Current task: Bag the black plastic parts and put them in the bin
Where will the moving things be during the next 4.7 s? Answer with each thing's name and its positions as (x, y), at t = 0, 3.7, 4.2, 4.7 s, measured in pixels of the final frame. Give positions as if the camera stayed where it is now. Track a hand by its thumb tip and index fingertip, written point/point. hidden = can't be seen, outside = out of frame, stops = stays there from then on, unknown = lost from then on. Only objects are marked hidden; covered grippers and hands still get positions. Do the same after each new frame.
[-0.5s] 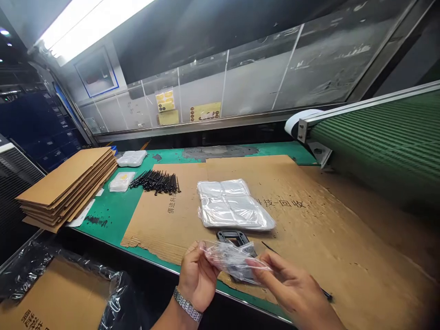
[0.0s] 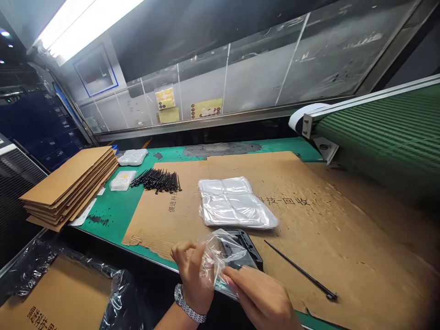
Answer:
clear plastic bag: (221, 257) (197, 257) (209, 272) (239, 310)
black plastic frame part: (239, 250) (191, 249) (204, 264) (234, 302)
left hand: (203, 254)/(201, 240) (188, 247)/(183, 235) (195, 248)/(199, 249) (236, 293)/(239, 289)

